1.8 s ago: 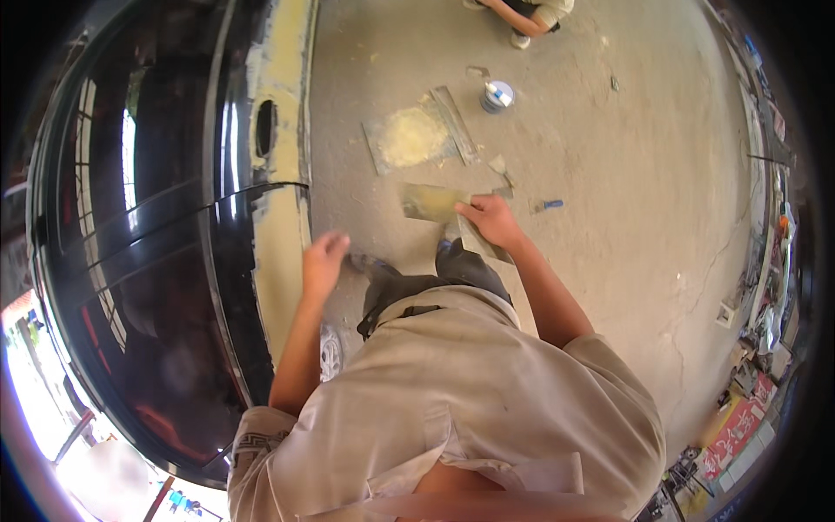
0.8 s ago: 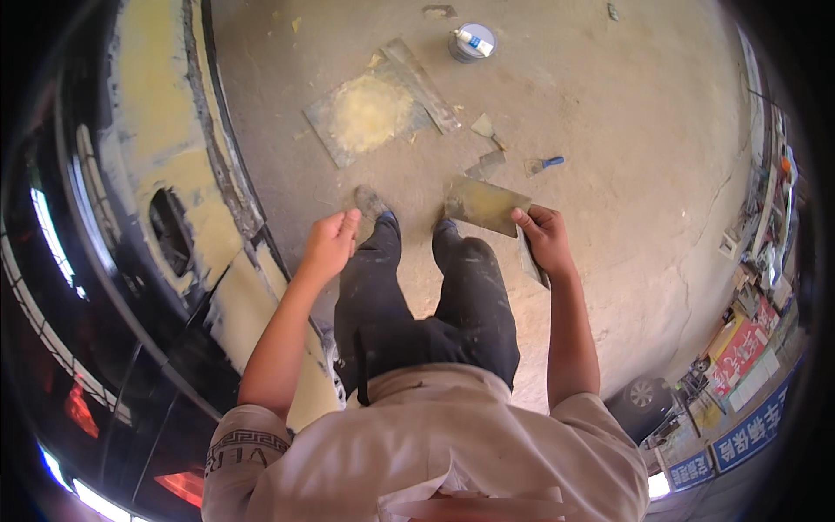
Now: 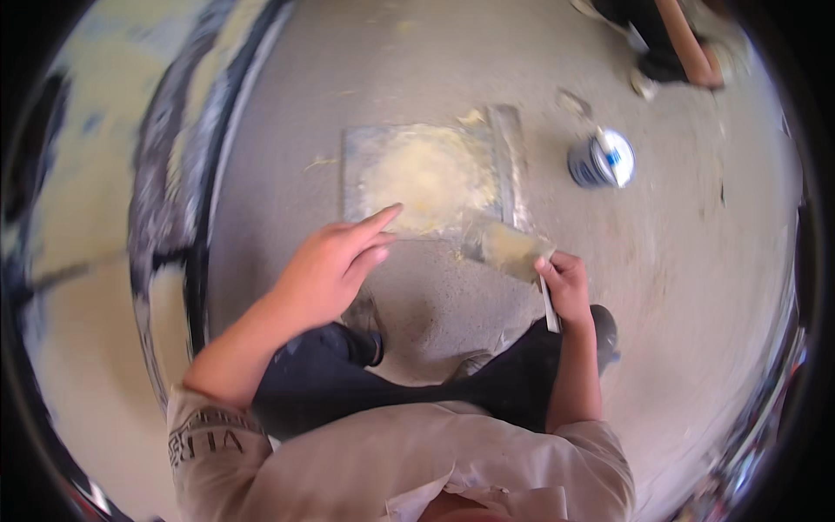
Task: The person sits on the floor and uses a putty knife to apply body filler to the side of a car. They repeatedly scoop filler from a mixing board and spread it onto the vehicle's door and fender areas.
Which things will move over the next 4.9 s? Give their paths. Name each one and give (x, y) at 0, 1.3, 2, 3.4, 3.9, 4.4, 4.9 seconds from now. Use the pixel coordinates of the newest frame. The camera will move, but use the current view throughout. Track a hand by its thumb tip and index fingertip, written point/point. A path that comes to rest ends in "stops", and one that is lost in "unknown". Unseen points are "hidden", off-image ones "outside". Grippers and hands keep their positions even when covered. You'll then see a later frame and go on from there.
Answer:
yellow-stained metal spreader: (505, 248) (467, 261) (420, 339) (403, 308) (424, 299) (444, 291) (424, 337)
left hand: (381, 249)/(401, 205) (442, 402)/(433, 349) (444, 444)/(398, 340) (415, 393)/(430, 327) (443, 334)/(426, 306) (425, 367)/(405, 359) (363, 355)/(354, 340)
right hand: (536, 260)/(531, 265) (488, 222)/(468, 207) (402, 336)/(438, 281) (407, 324)/(412, 271) (457, 271)/(478, 213) (438, 292)/(456, 241) (422, 320)/(442, 266)

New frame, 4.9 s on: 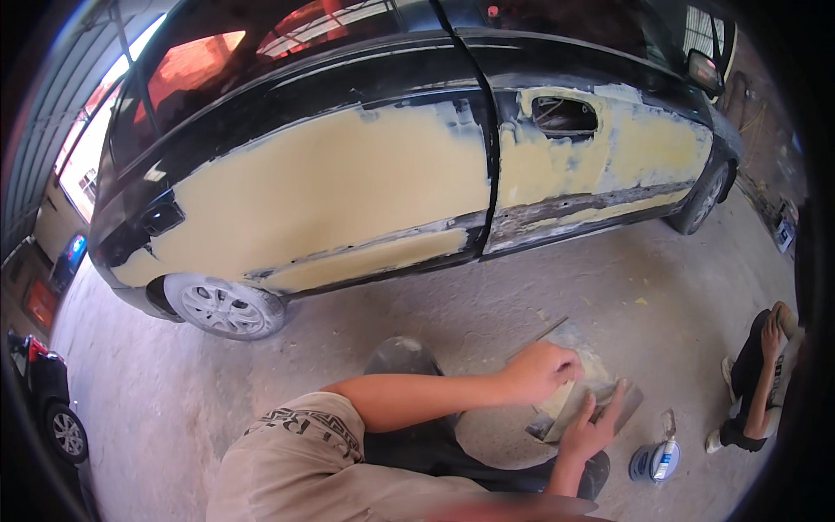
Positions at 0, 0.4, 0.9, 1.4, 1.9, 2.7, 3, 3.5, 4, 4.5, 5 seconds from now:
yellow-stained metal spreader: (577, 408) (599, 427) (608, 416) (619, 403) (655, 388) (644, 391) (643, 392) (641, 395) (645, 397) (655, 404) (643, 410)
gray metal spreader with filler smears: hidden hidden hidden (580, 379) (580, 392) (569, 419) (566, 427) (565, 434) (565, 439) (573, 384) (571, 408)
left hand: (579, 376)/(572, 372) (577, 379)/(568, 379) (583, 409)/(585, 398) (578, 364)/(576, 353) (591, 388)/(593, 370) (578, 415)/(578, 390) (573, 425)/(575, 399) (574, 430)/(575, 407) (575, 436)/(577, 421) (586, 375)/(589, 356) (587, 398)/(591, 380)
right hand: (592, 395)/(621, 381) (626, 400)/(621, 387) (623, 391)/(614, 382) (648, 403)/(628, 367) (659, 393)/(660, 353) (647, 399)/(650, 362) (647, 399)/(650, 362) (646, 400)/(649, 368) (649, 401)/(653, 370) (663, 405)/(666, 364) unknown

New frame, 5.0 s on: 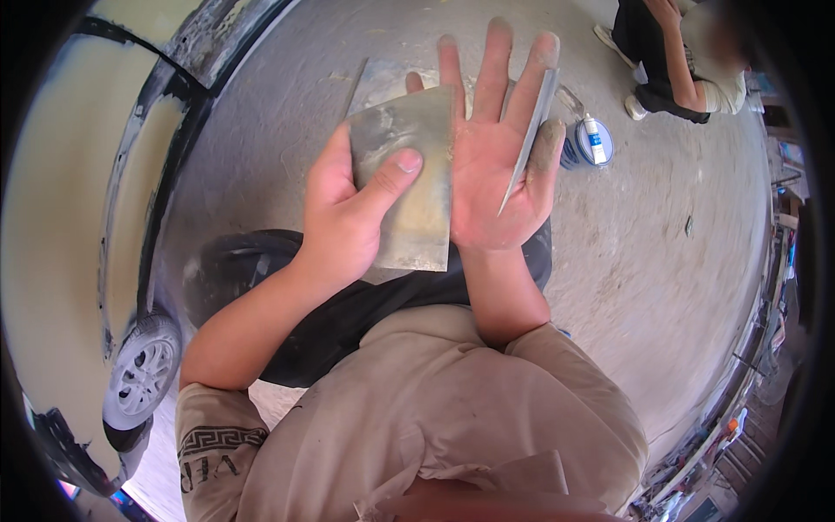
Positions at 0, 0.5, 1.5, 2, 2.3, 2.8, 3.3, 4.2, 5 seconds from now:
yellow-stained metal spreader: (536, 116) (517, 139) (497, 88) (461, 97) (456, 100) (445, 100) (452, 99) (467, 116) (457, 127)
gray metal spreader with filler smears: (404, 180) (409, 179) (426, 205) (435, 222) (429, 224) (420, 216) (413, 203) (400, 181) (368, 155)
left hand: (416, 153)/(406, 117) (417, 144)/(409, 110) (430, 166)/(434, 138) (443, 188)/(444, 141) (439, 189)/(441, 138) (429, 177)/(430, 139) (420, 161)/(422, 128) (405, 141)/(402, 110) (367, 117)/(368, 92)

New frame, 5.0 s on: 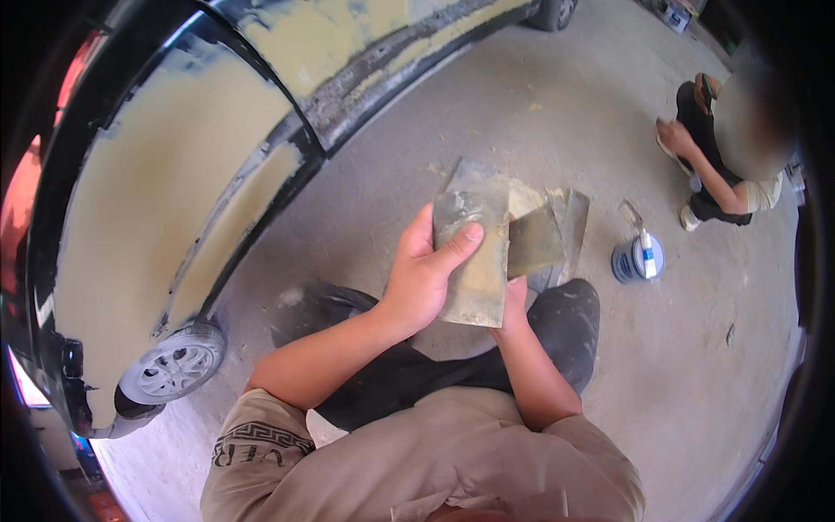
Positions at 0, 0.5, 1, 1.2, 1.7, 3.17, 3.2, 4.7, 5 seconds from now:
yellow-stained metal spreader: (534, 241) (546, 258) (494, 231) (489, 224) (544, 178) (515, 275) (518, 272) (528, 260) (536, 262)
gray metal spreader with filler smears: (472, 254) (406, 188) (419, 179) (439, 189) (446, 214) (461, 259) (466, 264) (465, 311) (475, 312)
left hand: (478, 228)/(478, 207) (374, 171)/(375, 148) (413, 188)/(402, 162) (440, 211)/(427, 179) (427, 222)/(414, 214) (488, 209)/(482, 222) (494, 215)/(485, 228) (525, 257)/(495, 275) (538, 261)/(519, 277)
right hand: (488, 256)/(496, 219) (565, 239)/(529, 229) (505, 243)/(513, 236) (503, 235)/(511, 236) (562, 194)/(568, 188) (524, 281)/(526, 269) (528, 277)/(533, 263) (573, 336)/(591, 322) (536, 355)/(526, 336)

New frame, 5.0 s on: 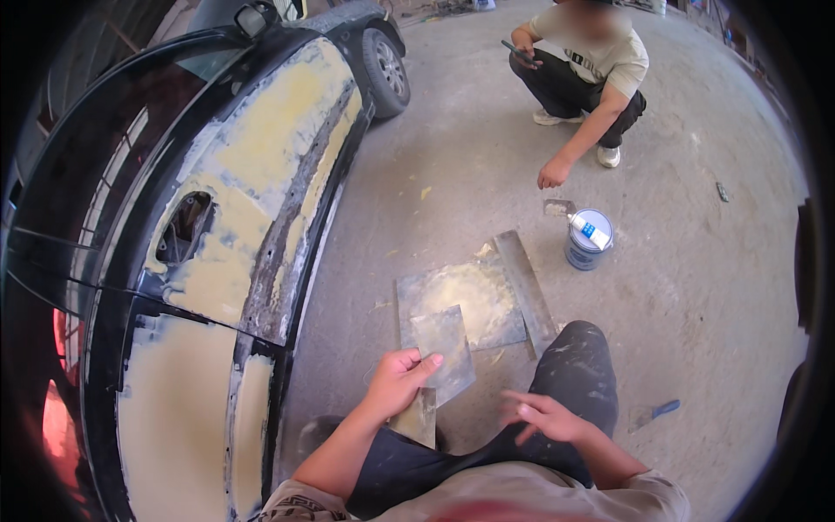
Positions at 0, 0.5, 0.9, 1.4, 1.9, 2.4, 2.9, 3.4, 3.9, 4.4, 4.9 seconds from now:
yellow-stained metal spreader: (444, 352) (457, 379) (572, 329) (574, 341) (605, 379) (627, 406) (628, 380) (629, 354) (472, 277) (223, 168) (405, 131)
gray metal spreader with filler smears: (416, 419) (420, 433) (401, 421) (340, 399) (330, 460) (325, 494) (326, 458) (327, 417) (331, 372) (337, 347) hidden
left hand: (441, 352)/(441, 371) (442, 378)/(436, 388) (415, 355)/(418, 376) (339, 332)/(361, 379) (344, 418)/(358, 414) (323, 480)/(332, 467) (326, 430)/(332, 419) (329, 451)/(346, 445) (350, 386)/(327, 357) (353, 356)/(334, 330) unknown
right hand: (519, 408)/(509, 396) (470, 388)/(474, 379) (581, 319)/(574, 307) (571, 354)/(576, 328) (611, 343)/(586, 348) (621, 385)/(616, 387) (607, 368)/(591, 371) (637, 343)/(630, 341) (362, 195)/(353, 167) (237, 176)/(224, 162) (404, 135)/(408, 130)

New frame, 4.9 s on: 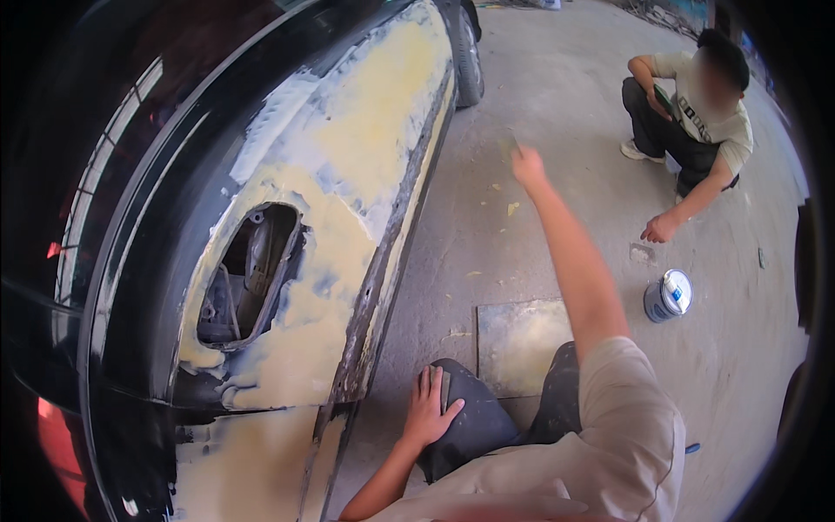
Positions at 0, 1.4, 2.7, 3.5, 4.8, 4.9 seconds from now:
yellow-stained metal spreader: (513, 146) (536, 353) (444, 377) (438, 394) (564, 448) (572, 450)
gray metal spreader with filler smears: hidden (532, 378) (445, 394) (441, 414) hidden hidden
white and blue hardener tube: (675, 291) (671, 283) (658, 365) stops
long metal scraper strip: (596, 328) (596, 328) (592, 321) (629, 418) (665, 435) (665, 435)
right hand: (512, 152)/(514, 145) (659, 284)/(666, 272) (593, 368)/(609, 341) (632, 449)/(633, 445) (584, 465)/(555, 444) (587, 448)/(571, 439)

